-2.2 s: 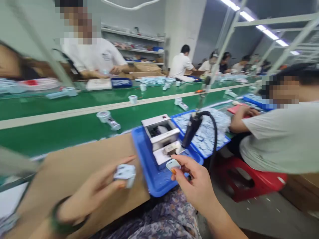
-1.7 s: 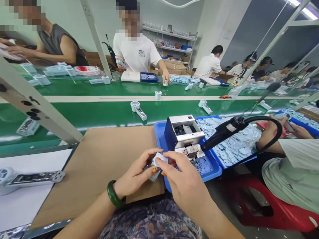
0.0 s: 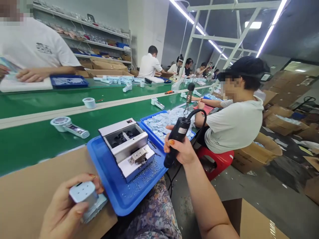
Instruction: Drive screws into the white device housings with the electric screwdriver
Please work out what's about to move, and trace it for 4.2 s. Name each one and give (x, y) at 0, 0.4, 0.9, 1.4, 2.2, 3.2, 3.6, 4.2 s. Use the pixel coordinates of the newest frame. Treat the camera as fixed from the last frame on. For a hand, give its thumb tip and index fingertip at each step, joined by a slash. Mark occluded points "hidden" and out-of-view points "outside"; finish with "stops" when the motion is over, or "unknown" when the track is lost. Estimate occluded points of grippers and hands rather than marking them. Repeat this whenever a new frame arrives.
black electric screwdriver: (176, 141) (168, 131) (157, 136) (164, 134) (158, 136) (133, 139) (100, 109) (164, 134)
white device housing: (91, 202) (89, 202) (88, 200) (93, 196) (93, 196) (105, 195) (102, 195) (97, 190)
small pale blue end cap: (82, 192) (84, 193) (84, 194) (92, 189) (92, 189) (108, 191) (104, 193) (97, 187)
left hand: (87, 194)/(90, 181) (95, 190)/(95, 181) (95, 192)/(96, 183) (104, 187)/(103, 179) (101, 188)/(101, 180) (119, 189)/(116, 182) (117, 189)/(112, 185) (110, 183)/(107, 181)
right hand: (166, 142)/(164, 130) (155, 133)/(159, 129) (138, 135)/(144, 139) (147, 132)/(154, 136) (139, 134)/(146, 139) (95, 140)/(120, 144) (3, 144)/(66, 146) (143, 133)/(149, 138)

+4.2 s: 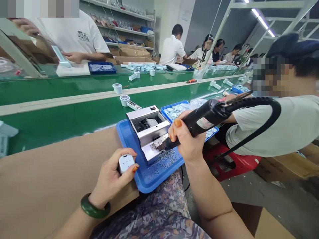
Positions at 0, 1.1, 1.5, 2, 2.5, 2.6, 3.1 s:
black electric screwdriver: (197, 123) (202, 132) (230, 125) (190, 120) (197, 123) (187, 124) (212, 130)
white device housing: (126, 165) (134, 171) (140, 163) (137, 165) (132, 164) (131, 164) (135, 166)
small pale blue end cap: (127, 162) (139, 166) (145, 159) (138, 163) (133, 162) (132, 162) (137, 163)
left hand: (136, 161)/(134, 158) (144, 169)/(148, 159) (152, 166)/(156, 163) (148, 167)/(147, 166) (141, 165)/(142, 164) (141, 164)/(143, 164) (145, 165)/(142, 155)
right hand: (174, 120)/(178, 126) (182, 115)/(189, 130) (210, 111)/(209, 121) (172, 113)/(175, 119) (173, 116)/(176, 124) (168, 116)/(173, 123) (193, 114)/(197, 127)

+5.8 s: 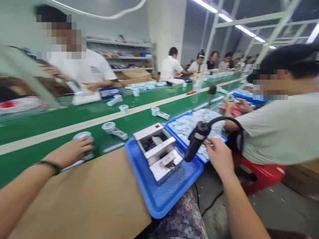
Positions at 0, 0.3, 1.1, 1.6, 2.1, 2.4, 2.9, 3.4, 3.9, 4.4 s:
black electric screwdriver: (196, 141) (196, 141) (196, 141) (196, 141) (188, 132) (205, 144) (197, 137) (203, 142) (203, 145) (185, 139)
white device housing: (82, 147) (95, 170) (118, 208) (120, 201) (117, 206) (119, 203) (120, 199) (127, 190) (146, 193) (142, 195)
small pale blue end cap: hidden (174, 199) (126, 197) (121, 198) (117, 197) (115, 195) (113, 192) (126, 188) (148, 190) (144, 193)
left hand: (93, 150)/(91, 149) (103, 173)/(106, 160) (129, 210)/(139, 185) (124, 211)/(132, 176) (117, 206)/(128, 189) (118, 198)/(121, 182) (125, 189)/(123, 182) (138, 187)/(133, 176) (154, 191)/(152, 182) (152, 191)/(149, 185)
right hand: (206, 145)/(204, 142) (179, 193)/(173, 190) (132, 202)/(125, 191) (129, 211)/(120, 198) (180, 136)/(183, 130) (191, 148)/(193, 141) (178, 137)/(182, 137) (180, 142)/(188, 146) (158, 150)/(175, 151) (116, 175)/(147, 164)

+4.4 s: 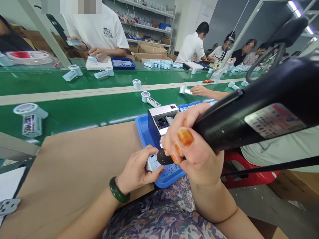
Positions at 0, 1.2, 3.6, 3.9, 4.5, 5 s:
black electric screwdriver: hidden (236, 130) (214, 128) stops
white device housing: (153, 163) (147, 160) (115, 98) stops
white device housing: hidden hidden (89, 108) (127, 169) hidden (140, 161)
small pale blue end cap: (154, 162) (149, 158) hidden hidden hidden hidden
small pale blue end cap: hidden hidden hidden (173, 166) (143, 157) (137, 154)
left hand: (162, 163)/(159, 157) (156, 159)/(155, 152) (103, 106)/(99, 110) (128, 160)/(136, 156) (145, 180)/(151, 147) (139, 161)/(141, 147)
right hand: (176, 127)/(183, 132) (208, 122)/(211, 129) (213, 140)/(208, 139) (180, 168)/(175, 161) (142, 155)/(142, 154) (195, 127)/(202, 121)

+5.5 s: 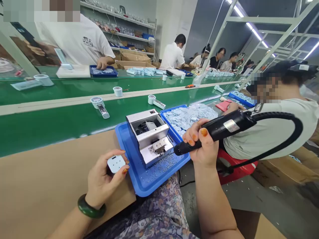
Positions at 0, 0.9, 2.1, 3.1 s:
black electric screwdriver: (215, 131) (187, 134) (186, 128) (179, 128)
white device housing: (117, 166) (119, 169) (125, 174) (122, 169)
small pale blue end cap: (116, 163) (120, 166) (133, 170) (123, 167)
left hand: (125, 164)/(122, 155) (130, 165)/(127, 158) (143, 171)/(142, 162) (129, 165)/(129, 160)
right hand: (198, 129)/(197, 126) (168, 130)/(173, 133) (120, 144)/(146, 143) (159, 129)/(166, 128)

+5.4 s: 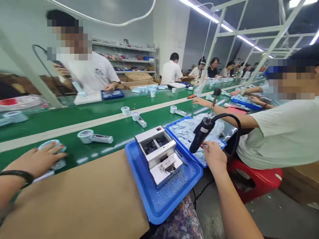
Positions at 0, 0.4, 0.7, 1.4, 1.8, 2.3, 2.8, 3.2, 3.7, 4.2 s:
black electric screwdriver: (201, 133) (201, 133) (201, 133) (201, 133) (201, 133) (187, 131) (219, 146) (200, 145) (222, 144) (218, 137)
white device housing: hidden (94, 200) outside hidden hidden (122, 207) (133, 194) (133, 193) (116, 225) (100, 223)
small pale blue end cap: hidden (185, 171) (173, 175) (132, 190) (126, 195) (124, 188) (124, 186) (125, 184) (143, 193) (142, 193)
right hand: (204, 146)/(202, 146) (186, 171)/(184, 164) (137, 189)/(124, 190) (138, 190)/(129, 190) (138, 201)/(122, 201) (181, 141)/(184, 130) (197, 154)/(201, 147) (177, 154)/(182, 151) (170, 163)/(184, 155) (127, 171)/(152, 164)

